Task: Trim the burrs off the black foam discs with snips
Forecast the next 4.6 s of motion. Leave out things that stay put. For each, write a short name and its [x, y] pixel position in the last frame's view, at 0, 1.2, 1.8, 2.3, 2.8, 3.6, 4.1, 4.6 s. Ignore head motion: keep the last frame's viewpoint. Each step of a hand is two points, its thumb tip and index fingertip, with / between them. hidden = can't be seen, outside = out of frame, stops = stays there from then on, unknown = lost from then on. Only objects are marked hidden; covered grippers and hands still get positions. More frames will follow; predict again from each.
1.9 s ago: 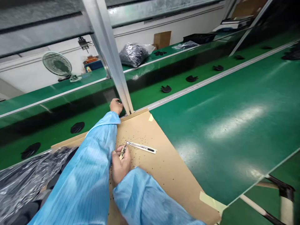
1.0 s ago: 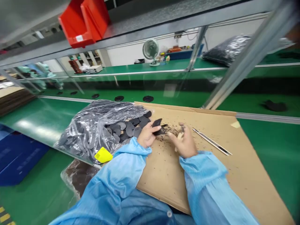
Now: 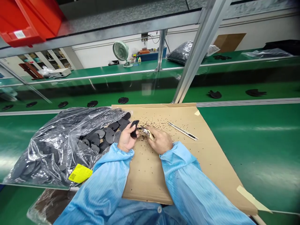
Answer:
metal snips with cream handles: [147, 133] [147, 134] [143, 137] [144, 138] [150, 133] [144, 125] [124, 125] [124, 122]
stack of black foam discs: [134, 129] [135, 127] [135, 132] [136, 133] [134, 131] [142, 126] [132, 132] [122, 137]
left hand: [137, 126]/[135, 123] [135, 123]/[135, 121] [138, 127]/[138, 123] [139, 127]/[139, 124] [137, 125]/[137, 123] [146, 127]/[145, 126] unknown
right hand: [150, 136]/[146, 128] [148, 139]/[145, 127] [147, 141]/[141, 131] [149, 141]/[142, 134] [147, 136]/[145, 127] [138, 128]/[137, 124] [128, 127]/[127, 127] [126, 125]/[125, 123]

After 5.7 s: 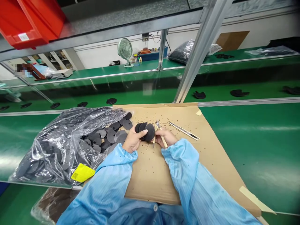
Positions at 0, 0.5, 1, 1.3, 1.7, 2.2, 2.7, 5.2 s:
metal snips with cream handles: [159, 131] [156, 131] [149, 145] [159, 131] [159, 133] [156, 131] [158, 131] [152, 134]
stack of black foam discs: [142, 131] [141, 130] [137, 128] [138, 128] [143, 131] [139, 130] [144, 132] [142, 135]
black foam disc: [150, 132] [146, 142] [146, 149] [149, 136] [150, 137] hidden hidden hidden
left hand: [148, 130]/[145, 125] [147, 129]/[145, 125] [141, 125]/[139, 124] [143, 126]/[141, 124] [151, 136]/[148, 127] [145, 128]/[139, 123] [148, 131]/[145, 126] [143, 131]/[147, 132]
right hand: [153, 133]/[152, 130] [147, 130]/[150, 129] [150, 149]/[147, 147] [151, 137]/[152, 133] [152, 138]/[153, 133] [147, 135]/[149, 129] [151, 132]/[152, 131] [146, 133]/[147, 130]

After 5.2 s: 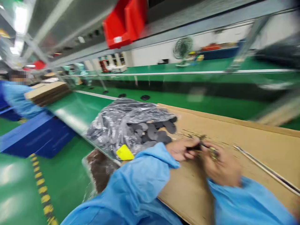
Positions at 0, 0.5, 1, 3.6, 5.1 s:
metal snips with cream handles: [212, 152] [214, 153] [220, 153] [235, 152] [203, 147]
stack of black foam discs: [195, 148] [198, 145] [200, 141] [188, 136] [185, 135]
left hand: [202, 144]/[203, 147] [199, 142]/[199, 145] [199, 141]/[196, 137] [194, 139]/[189, 135] [189, 136]/[186, 132]
right hand: [202, 147]/[202, 144] [206, 149]/[203, 145] [212, 148]/[210, 144] [222, 145]/[231, 138] [205, 151]/[200, 140]

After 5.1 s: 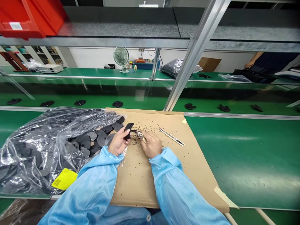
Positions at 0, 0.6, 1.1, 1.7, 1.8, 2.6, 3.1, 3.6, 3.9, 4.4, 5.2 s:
metal snips with cream handles: [141, 136] [144, 136] [136, 141] [135, 143] [135, 144] [157, 133] [121, 125] [149, 120] [150, 135] [149, 134] [146, 135]
stack of black foam discs: [128, 131] [129, 128] [126, 135] [128, 137] [128, 138] [139, 137] [139, 155] [135, 137] [127, 128] [132, 132] [134, 135]
black foam disc: hidden hidden hidden hidden hidden hidden [119, 130] [140, 122] [143, 135] [138, 132] hidden
left hand: [130, 130]/[129, 128] [128, 129]/[126, 125] [129, 131]/[130, 128] [131, 132]/[132, 129] [132, 132]/[132, 130] [137, 136]/[135, 134] [132, 154]/[143, 146] [133, 141]/[133, 135] [131, 129]/[129, 125] [136, 134]/[134, 127] [138, 137]/[136, 130]
right hand: [143, 139]/[139, 131] [141, 137]/[140, 131] [136, 144]/[133, 138] [137, 146]/[133, 142] [138, 146]/[134, 142] [150, 130]/[149, 128] [123, 128]/[119, 125] [139, 122]/[143, 119] [144, 136]/[145, 132] [143, 131]/[144, 132] [137, 136]/[139, 132]

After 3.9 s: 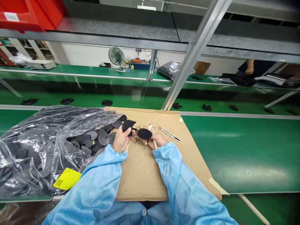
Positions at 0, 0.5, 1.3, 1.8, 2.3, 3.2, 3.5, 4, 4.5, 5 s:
metal snips with cream handles: [151, 133] [150, 133] [147, 134] [146, 134] [138, 138] [135, 141] [143, 139] [152, 132] [155, 131] [154, 130]
stack of black foam discs: [128, 127] [129, 131] [127, 134] [124, 134] [121, 137] [122, 137] [125, 136] [130, 134] [124, 108] [125, 105]
black foam disc: hidden hidden hidden hidden hidden hidden hidden [121, 124] [122, 121] [124, 118]
left hand: [133, 128]/[130, 124] [138, 133]/[135, 126] [140, 135]/[137, 128] [140, 137]/[138, 130] [134, 134]/[134, 134] [133, 139]/[134, 137] [135, 135]/[136, 134] [137, 133]/[137, 129] [132, 108]/[131, 104] [126, 120]/[125, 118]
right hand: [146, 135]/[146, 130] [144, 130]/[145, 130] [139, 135]/[140, 130] [137, 135]/[140, 132] [134, 138]/[133, 136] [135, 141]/[133, 137] [139, 138]/[137, 136] [147, 130]/[146, 129] [151, 128]/[149, 129] [150, 128]/[149, 129]

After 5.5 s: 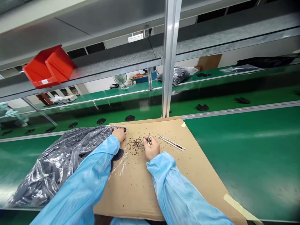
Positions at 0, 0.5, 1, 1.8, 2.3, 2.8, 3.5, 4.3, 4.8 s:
metal snips with cream handles: [150, 141] [150, 140] [147, 142] [146, 115] [146, 111] [147, 107] [154, 139] [149, 142] [146, 147]
stack of black foam discs: [173, 112] [173, 112] [173, 112] [161, 112] [155, 111] [150, 110] [137, 140] [135, 139] [137, 145]
black foam disc: [123, 129] [122, 123] [130, 141] [135, 142] [136, 141] [133, 140] [125, 140] [124, 140] [129, 142]
left hand: [127, 133]/[125, 132] [118, 125]/[120, 126] [134, 143]/[131, 140] [141, 143]/[141, 143] [142, 143]/[143, 148] [140, 141]/[141, 143] [132, 140]/[130, 138] [132, 140]/[129, 135] [132, 139]/[134, 141]
right hand: [145, 139]/[144, 139] [145, 138]/[146, 139] [140, 141]/[144, 139] [147, 119]/[147, 114] unknown

